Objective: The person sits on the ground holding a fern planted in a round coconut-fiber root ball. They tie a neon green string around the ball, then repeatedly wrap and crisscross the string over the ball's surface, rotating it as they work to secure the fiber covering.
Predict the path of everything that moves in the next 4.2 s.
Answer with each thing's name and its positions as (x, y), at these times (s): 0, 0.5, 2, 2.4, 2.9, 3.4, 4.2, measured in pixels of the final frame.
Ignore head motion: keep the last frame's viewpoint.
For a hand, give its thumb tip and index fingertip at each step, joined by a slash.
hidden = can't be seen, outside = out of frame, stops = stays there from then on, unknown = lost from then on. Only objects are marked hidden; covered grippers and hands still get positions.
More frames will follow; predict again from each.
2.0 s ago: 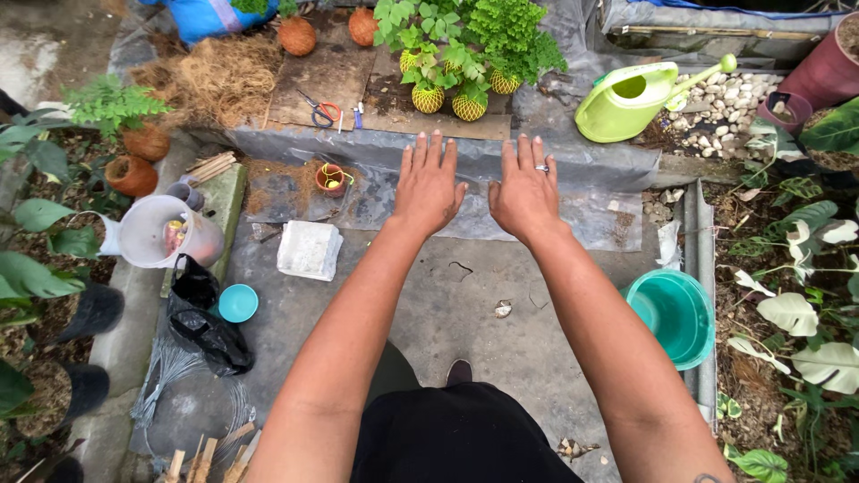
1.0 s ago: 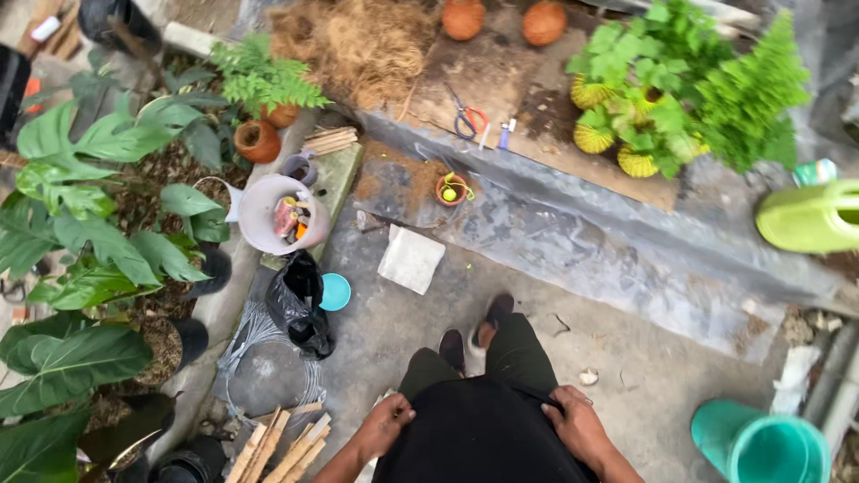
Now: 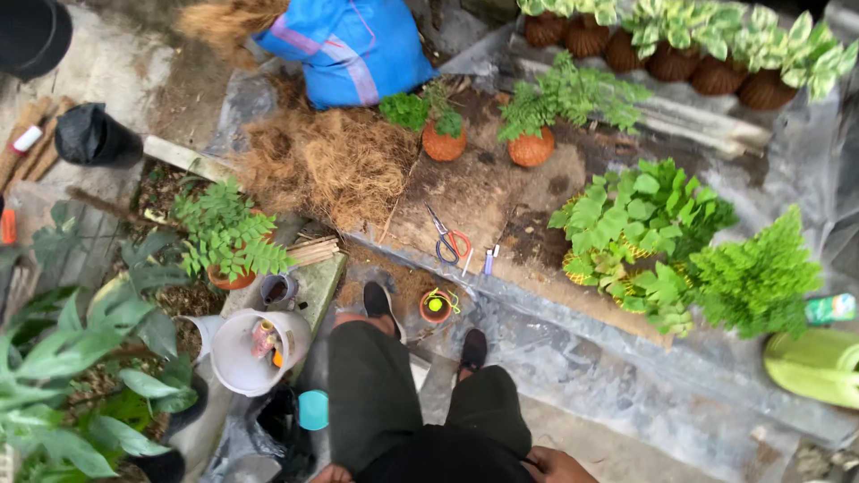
red and blue handled scissors: (447, 241) (447, 241) (457, 248) (529, 283) (530, 293) stops
small pale grey stick: (467, 262) (467, 262) (467, 262) (467, 262) (467, 262) (508, 275) (506, 291)
left hand: (367, 444)/(363, 447) (341, 358)/(337, 359) (413, 243)/(413, 231) (390, 248)/(390, 236) (382, 273)/(382, 264) (385, 274)/(384, 263) (394, 249)/(397, 237)
right hand: (512, 462)/(514, 465) (447, 439)/(447, 445) (456, 255)/(467, 241) (524, 279)/(544, 281) (475, 263)/(484, 257) (502, 274)/(519, 270) (516, 255)/(527, 253)

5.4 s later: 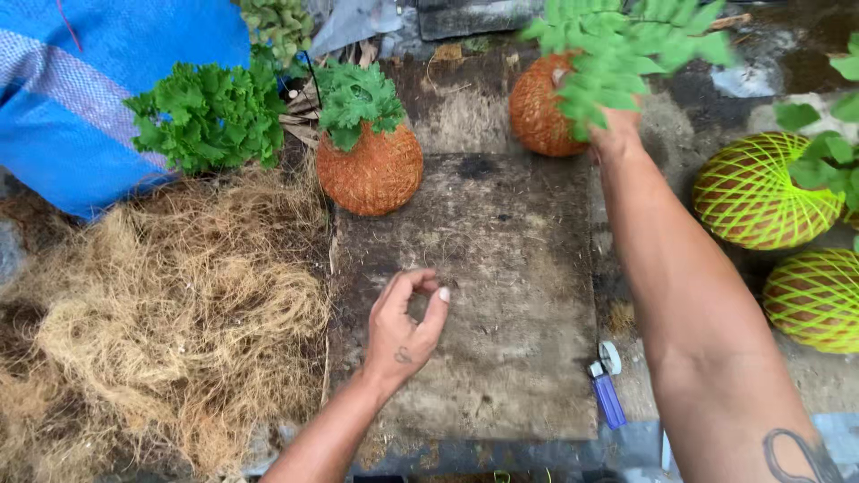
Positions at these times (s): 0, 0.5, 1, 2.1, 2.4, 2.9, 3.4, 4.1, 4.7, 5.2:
fern in coconut-fiber ball: (553, 105) (570, 290) outside outside outside outside outside outside outside (217, 467)

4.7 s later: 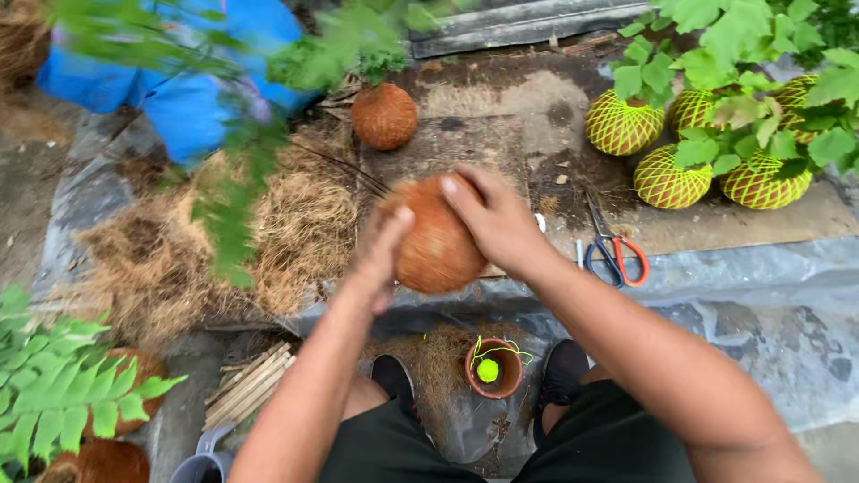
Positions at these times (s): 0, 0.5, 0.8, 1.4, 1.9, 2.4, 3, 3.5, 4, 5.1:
fern in coconut-fiber ball: (434, 233) (327, 175) (313, 167) (317, 182) (342, 189) (341, 194) (343, 195) (344, 196) (352, 196) (372, 200)
white cap with nail: (540, 223) (532, 216) (527, 212) (474, 198) (444, 231) (447, 232) (448, 233) (449, 234) (440, 229) (446, 251)
left hand: (406, 200)/(406, 186) (231, 165)/(296, 128) (223, 155)/(286, 123) (239, 158)/(282, 122) (272, 169)/(316, 140) (270, 171)/(316, 145) (272, 172)/(318, 146) (273, 174)/(318, 149) (268, 172)/(325, 148) (306, 176)/(342, 164)
right hand: (441, 185)/(452, 165) (495, 178)/(508, 167) (505, 214)/(504, 196) (446, 192)/(448, 191) (417, 226)/(424, 220) (419, 225)/(426, 218) (421, 227)/(430, 221) (422, 227)/(431, 222) (428, 229)/(435, 221) (433, 242)/(437, 240)

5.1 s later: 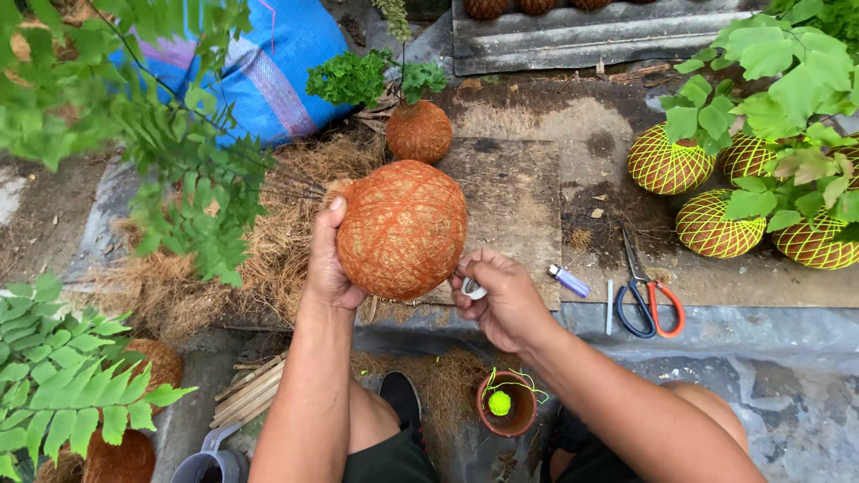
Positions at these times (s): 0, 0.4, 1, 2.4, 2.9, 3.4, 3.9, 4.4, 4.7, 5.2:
fern in coconut-fiber ball: (401, 229) (410, 234) (401, 236) (421, 263) (428, 246) (474, 226) (492, 174) (469, 181) (434, 196) (404, 189)
white cap with nail: (472, 288) (473, 291) (473, 297) (460, 318) (461, 298) (451, 281) (441, 263) (431, 244) hidden hidden
left hand: (339, 202)/(375, 188) (349, 201)/(386, 194) (333, 200)/(380, 184) (370, 209)/(409, 210) (376, 193)/(410, 191) (445, 172)/(412, 161) (408, 199)/(460, 176) (349, 219)/(392, 172) (326, 206)/(387, 153) (299, 224)/(361, 154)
right hand: (460, 276)/(464, 274) (462, 269)/(467, 262) (483, 305)/(474, 194) (466, 331)/(474, 212) (462, 315)/(484, 198) (536, 215)/(488, 188) (582, 151)/(510, 134) (503, 137)/(492, 106) (444, 154)/(446, 115) (399, 190)/(410, 81)

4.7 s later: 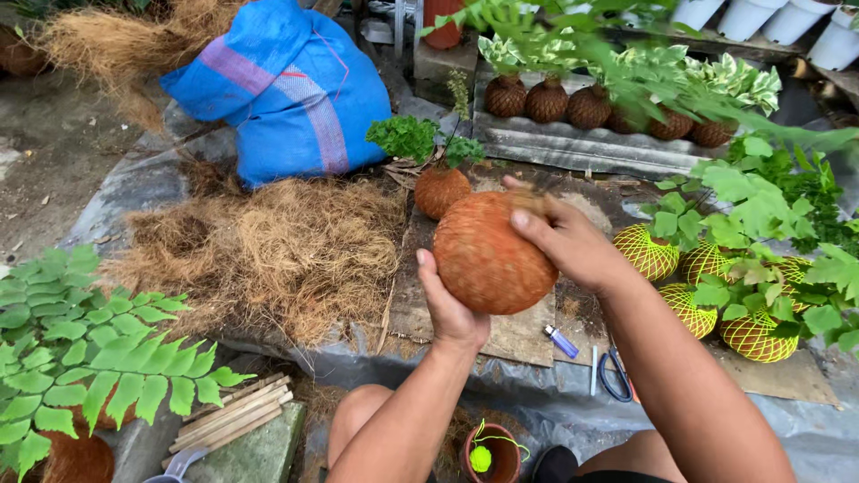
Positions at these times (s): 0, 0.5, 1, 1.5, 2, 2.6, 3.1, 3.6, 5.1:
fern in coconut-fiber ball: (495, 252) (484, 242) (456, 248) (457, 249) (452, 250) (505, 225) (471, 252) (488, 247) (417, 414)
white cap with nail: hidden hidden hidden hidden hidden (486, 283) hidden hidden outside
left hand: (413, 244)/(458, 212) (395, 253)/(442, 209) (386, 250)/(427, 221) (390, 259)/(431, 228) (377, 270)/(418, 231) (419, 269)/(438, 221) (398, 258)/(444, 227) (404, 238)/(455, 215) (424, 450)/(413, 378)
right hand: (516, 222)/(507, 194) (495, 241)/(501, 166) (459, 259)/(482, 195) (461, 287)/(509, 196) (474, 294)/(516, 215) (592, 209)/(524, 190) (523, 233)/(515, 196) (535, 218)/(534, 202) (454, 361)/(426, 348)

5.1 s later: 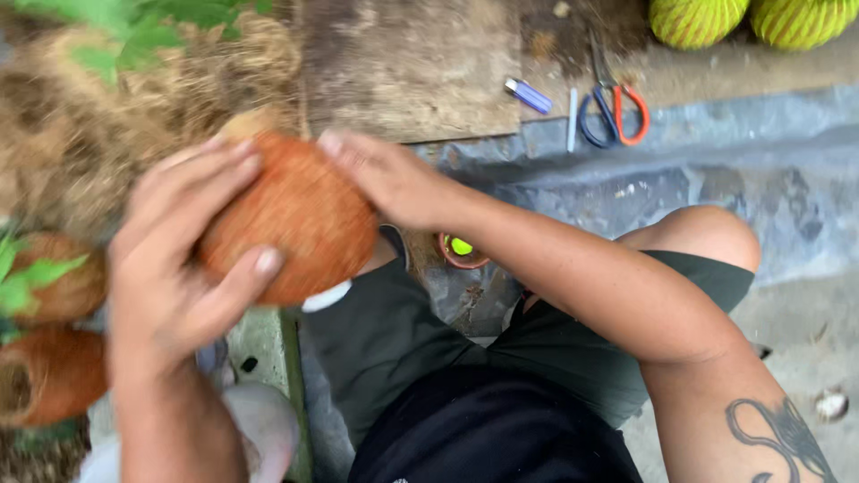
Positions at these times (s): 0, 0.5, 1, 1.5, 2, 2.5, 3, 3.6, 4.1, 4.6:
fern in coconut-fiber ball: (289, 217) (252, 259) (254, 246) (304, 219) (286, 222) (286, 229) (300, 239) (305, 267) (320, 260) (325, 223)
white cap with nail: (326, 295) (320, 318) (319, 304) (332, 290) hidden hidden hidden hidden hidden hidden
neon green string: (460, 246) (460, 246) (473, 226) (429, 143) (278, 182) (300, 202) (300, 193) (284, 248) (302, 218) (305, 162)
left hand: (280, 259)/(245, 175) (230, 319)/(193, 247) (249, 293)/(220, 221) (302, 239)/(291, 173) (274, 250)/(228, 147) (300, 271)/(249, 163) (309, 281)/(238, 171) (255, 269)/(247, 208) (278, 251)/(283, 176) (271, 185)/(319, 131)
right hand: (322, 137)/(308, 133) (519, 201)/(520, 225) (498, 184)/(496, 184) (464, 156)/(458, 133) (308, 137)/(264, 130) (338, 182)/(332, 167) (318, 183)/(320, 178) (290, 241)/(286, 224) (296, 235)/(296, 222) (328, 132)/(325, 133)

